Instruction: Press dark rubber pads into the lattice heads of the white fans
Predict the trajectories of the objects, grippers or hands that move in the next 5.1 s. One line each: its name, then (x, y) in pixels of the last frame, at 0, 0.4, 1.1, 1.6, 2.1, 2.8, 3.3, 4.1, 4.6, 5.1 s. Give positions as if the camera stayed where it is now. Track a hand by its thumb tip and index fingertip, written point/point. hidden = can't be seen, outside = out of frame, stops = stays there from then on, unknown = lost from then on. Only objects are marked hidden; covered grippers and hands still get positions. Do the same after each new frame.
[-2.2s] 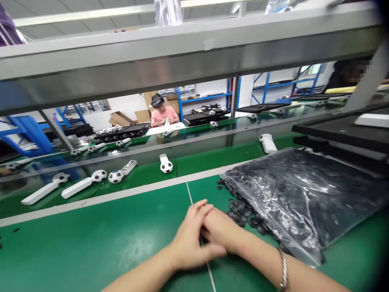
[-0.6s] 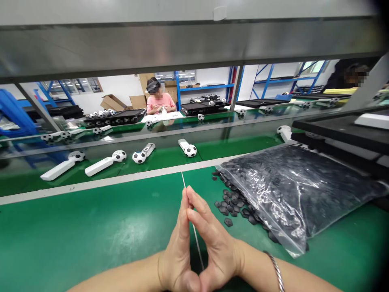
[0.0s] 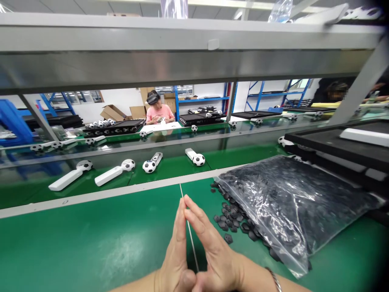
left hand: (190, 276)/(181, 216) (206, 249)/(204, 221) (202, 233)/(206, 212) (203, 234)/(205, 210) (203, 236)/(204, 211) (201, 235)/(204, 211) (200, 232)/(203, 209) stops
right hand: outside/(187, 213) (191, 261)/(181, 207) (185, 241)/(181, 203) (185, 236)/(182, 203) (184, 236)/(182, 203) (184, 235)/(182, 204) (185, 233)/(183, 205) stops

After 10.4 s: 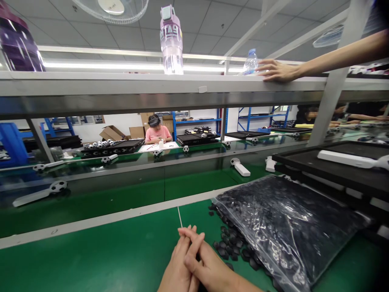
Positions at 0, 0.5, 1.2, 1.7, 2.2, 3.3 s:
left hand: (199, 263)/(201, 235) (199, 263)/(201, 235) (198, 256)/(175, 218) (201, 263)/(176, 218) (205, 267)/(192, 223) (205, 263)/(194, 227)
right hand: (183, 258)/(181, 229) (184, 258)/(181, 229) (190, 291)/(177, 228) outside/(176, 228) outside/(172, 238) (182, 277)/(175, 239)

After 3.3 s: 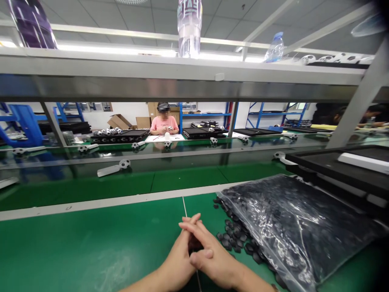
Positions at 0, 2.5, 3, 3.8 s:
left hand: (210, 252)/(199, 217) (76, 277)/(144, 224) (175, 250)/(175, 232) (189, 264)/(186, 239)
right hand: (188, 261)/(181, 226) (268, 262)/(254, 223) (216, 247)/(218, 224) (211, 262)/(204, 243)

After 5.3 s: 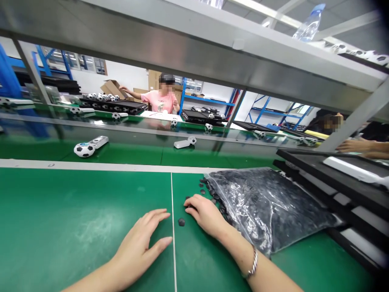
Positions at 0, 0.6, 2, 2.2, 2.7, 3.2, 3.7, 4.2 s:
dark pentagonal rubber pad: (181, 222) (181, 222) (181, 222) (181, 222) (179, 220) (172, 235) (175, 220) (183, 216)
heap of dark rubber pads: (213, 199) (213, 199) (213, 199) (213, 199) (213, 199) (213, 199) (213, 199) (209, 214)
left hand: (168, 236)/(171, 215) (168, 241)/(170, 219) (167, 245)/(171, 222) (168, 245)/(172, 225) (167, 253)/(177, 241) (168, 254)/(175, 247) stops
right hand: (188, 208)/(185, 207) (188, 205)/(182, 201) (185, 209)/(181, 207) (185, 209)/(181, 207) (179, 221)/(175, 222) (174, 231)/(171, 233) (178, 219)/(172, 220) (200, 192)/(199, 189)

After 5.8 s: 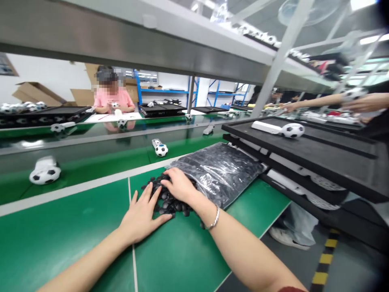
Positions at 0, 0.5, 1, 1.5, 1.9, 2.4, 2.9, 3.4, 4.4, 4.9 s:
heap of dark rubber pads: (170, 199) (182, 195) (181, 195) (176, 201) (165, 199) (163, 200) (156, 202) (156, 200) stops
left hand: (169, 216)/(160, 187) (177, 198)/(176, 182) (173, 206)/(172, 188) (164, 206)/(160, 187) (163, 240)/(158, 203) (144, 219)/(146, 213) (142, 219)/(143, 217) (144, 220)/(146, 214) (145, 219)/(149, 216) (141, 214)/(141, 209)
right hand: (162, 180)/(164, 174) (182, 168)/(183, 166) (181, 170)/(183, 166) (171, 177)/(171, 172) (165, 224)/(155, 199) (163, 197)/(162, 198) (158, 204)/(156, 203) (159, 204)/(154, 202) (154, 209)/(153, 209) (154, 200)/(150, 200)

